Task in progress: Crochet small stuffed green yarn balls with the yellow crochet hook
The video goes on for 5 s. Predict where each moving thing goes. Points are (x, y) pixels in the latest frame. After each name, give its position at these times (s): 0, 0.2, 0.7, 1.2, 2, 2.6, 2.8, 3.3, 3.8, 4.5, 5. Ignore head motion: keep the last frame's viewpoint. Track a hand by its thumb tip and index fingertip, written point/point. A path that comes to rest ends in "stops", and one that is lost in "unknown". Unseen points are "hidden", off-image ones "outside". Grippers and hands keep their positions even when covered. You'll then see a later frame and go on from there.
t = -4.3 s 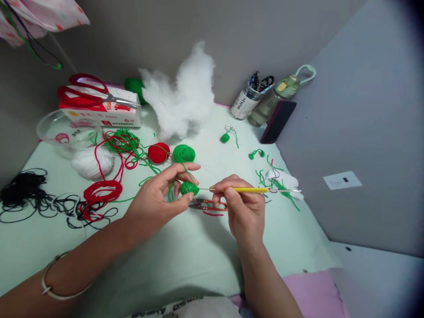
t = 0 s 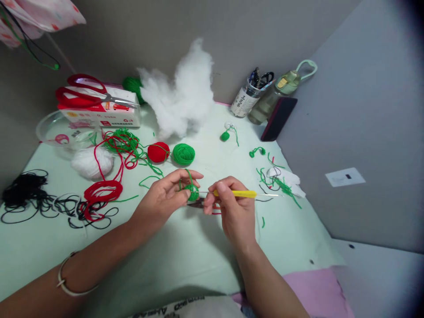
yellow crochet hook: (236, 193) (231, 185) (243, 192) (246, 195) (242, 198) (251, 192) (242, 221) (251, 221) (252, 186) (249, 193) (251, 187)
small green crocheted ball in progress: (191, 193) (190, 195) (193, 189) (194, 189) (196, 194) (196, 195) stops
left hand: (194, 189)/(200, 179) (193, 186)/(203, 178) (195, 181)/(201, 176) (195, 183)/(198, 181) (204, 195)/(200, 159) (204, 195)/(199, 161) (204, 194)/(198, 160) (203, 188)/(206, 172) (201, 186)/(207, 167) (207, 203)/(205, 170) (206, 203)/(203, 173)
right hand: (216, 182)/(210, 191) (221, 173)/(215, 187) (227, 180)/(220, 189) (227, 182)/(221, 189) (217, 191)/(209, 189) (227, 189)/(215, 192) (210, 206)/(198, 201) (219, 203)/(213, 195) (232, 185)/(223, 188) (224, 191)/(216, 190) (229, 189)/(219, 193)

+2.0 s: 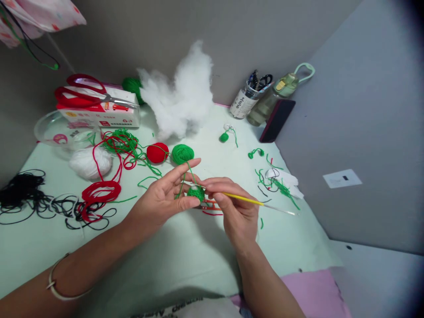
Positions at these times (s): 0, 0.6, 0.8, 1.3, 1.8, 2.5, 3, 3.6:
yellow crochet hook: (241, 199) (250, 193) (240, 222) (250, 222) (250, 187) (248, 194) (250, 188) (248, 187)
left hand: (203, 196)/(200, 160) (203, 196)/(199, 162) (203, 194)/(197, 161) (202, 189)/(205, 173) (200, 187)/(207, 168) (206, 204)/(204, 171) (205, 204)/(203, 174) (205, 204)/(202, 175)
right hand: (216, 192)/(208, 190) (226, 190)/(214, 193) (209, 206)/(196, 202) (217, 204)/(211, 196) (231, 186)/(222, 189) (223, 191)/(215, 191) (228, 190)/(218, 194) (227, 189)/(216, 194)

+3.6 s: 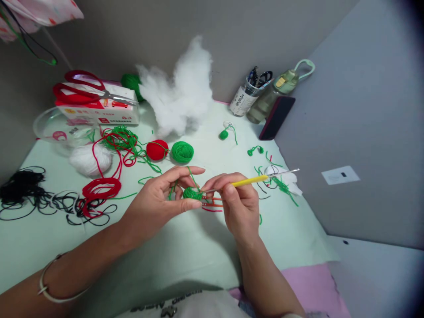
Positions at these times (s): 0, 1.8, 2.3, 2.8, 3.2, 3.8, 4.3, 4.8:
yellow crochet hook: (246, 182) (225, 174) (226, 172) (228, 173) (226, 172) (230, 181) (230, 192) (235, 179)
small green crocheted ball in progress: (192, 194) (184, 195) (182, 196) (183, 198) (182, 197) (189, 193) (189, 190) (192, 191)
left hand: (205, 200)/(202, 172) (193, 184)/(183, 189) (190, 182)/(181, 189) (192, 184)/(182, 191) (191, 182)/(182, 188) (197, 187)/(192, 183) (200, 193)/(196, 164) (199, 193)/(196, 159)

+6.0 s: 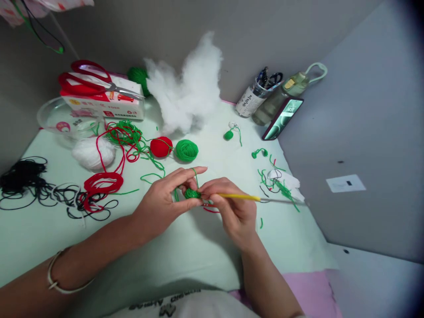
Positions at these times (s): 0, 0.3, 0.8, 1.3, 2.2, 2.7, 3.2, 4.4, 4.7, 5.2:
yellow crochet hook: (238, 197) (221, 233) (255, 201) (254, 187) (249, 183) (249, 191) (254, 190) (242, 210) (259, 208) (251, 239)
small green crocheted ball in progress: (192, 194) (194, 188) (199, 194) (196, 199) (198, 198) (195, 197) (196, 194) (197, 199) (201, 196) (205, 201)
left hand: (201, 197)/(205, 172) (199, 187)/(200, 164) (204, 193)/(205, 164) (200, 190)/(211, 171) (209, 205)/(209, 173) (205, 203)/(209, 176) (208, 200)/(207, 171) (205, 205)/(209, 182) (212, 198)/(208, 173) (212, 194)/(213, 173)
right hand: (214, 195)/(204, 197) (209, 200)/(194, 194) (224, 194)/(218, 190) (231, 187)/(224, 187) (228, 186)/(220, 187) (223, 193)/(214, 194) (227, 190)/(218, 192) (217, 204)/(206, 206) (225, 200)/(217, 197) (218, 207)/(210, 202)

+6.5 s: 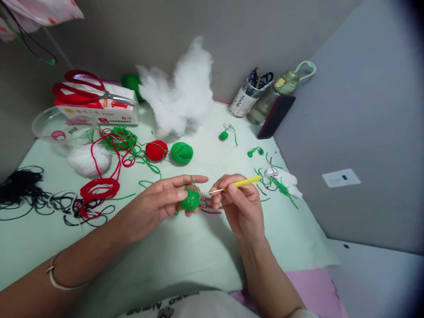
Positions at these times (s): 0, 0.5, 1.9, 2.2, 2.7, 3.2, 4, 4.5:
yellow crochet hook: (244, 183) (239, 211) (233, 218) (239, 186) (235, 195) (232, 191) (238, 230) (237, 253)
small green crocheted ball in progress: (190, 201) (193, 201) (188, 201) (190, 201) (187, 201) (186, 202) (190, 194) (199, 203)
left hand: (192, 190)/(207, 179) (202, 209)/(203, 177) (196, 202)/(202, 180) (197, 205)/(203, 179) (191, 202)/(203, 182) (192, 201)/(202, 185) (194, 195)/(199, 177) (201, 201)/(211, 178)
right hand: (226, 185)/(219, 189) (208, 201)/(200, 196) (204, 205)/(192, 207) (218, 189)/(211, 193) (212, 197)/(202, 201) (208, 196)/(200, 201) (207, 205)/(195, 201) (208, 215)/(197, 211)

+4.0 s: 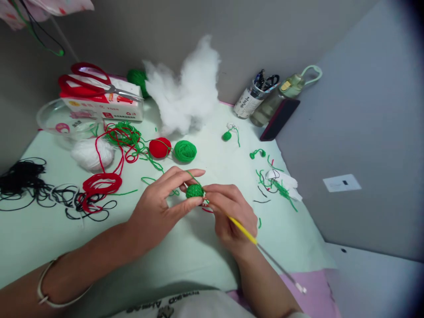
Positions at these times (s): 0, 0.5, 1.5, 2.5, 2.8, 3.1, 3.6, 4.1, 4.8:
yellow crochet hook: (242, 230) (242, 252) (248, 190) (246, 188) (250, 187) (248, 202) (221, 246) (260, 217) (254, 185)
small green crocheted ball in progress: (194, 192) (204, 201) (185, 198) (196, 196) (197, 198) (194, 195) (200, 195) (199, 198) (193, 198)
left hand: (198, 193)/(204, 176) (207, 199)/(215, 177) (191, 181)/(212, 185) (206, 201)/(206, 171) (206, 203)/(207, 176) (206, 199)/(204, 174) (205, 193)/(201, 169) (206, 196)/(207, 169) (198, 184)/(212, 177)
right hand: (211, 204)/(201, 199) (212, 213)/(203, 209) (230, 190)/(224, 190) (226, 189)/(219, 191) (229, 191)/(220, 195) (221, 199)/(211, 201) (205, 212)/(194, 210) (224, 204)/(221, 197) (236, 186)/(228, 189)

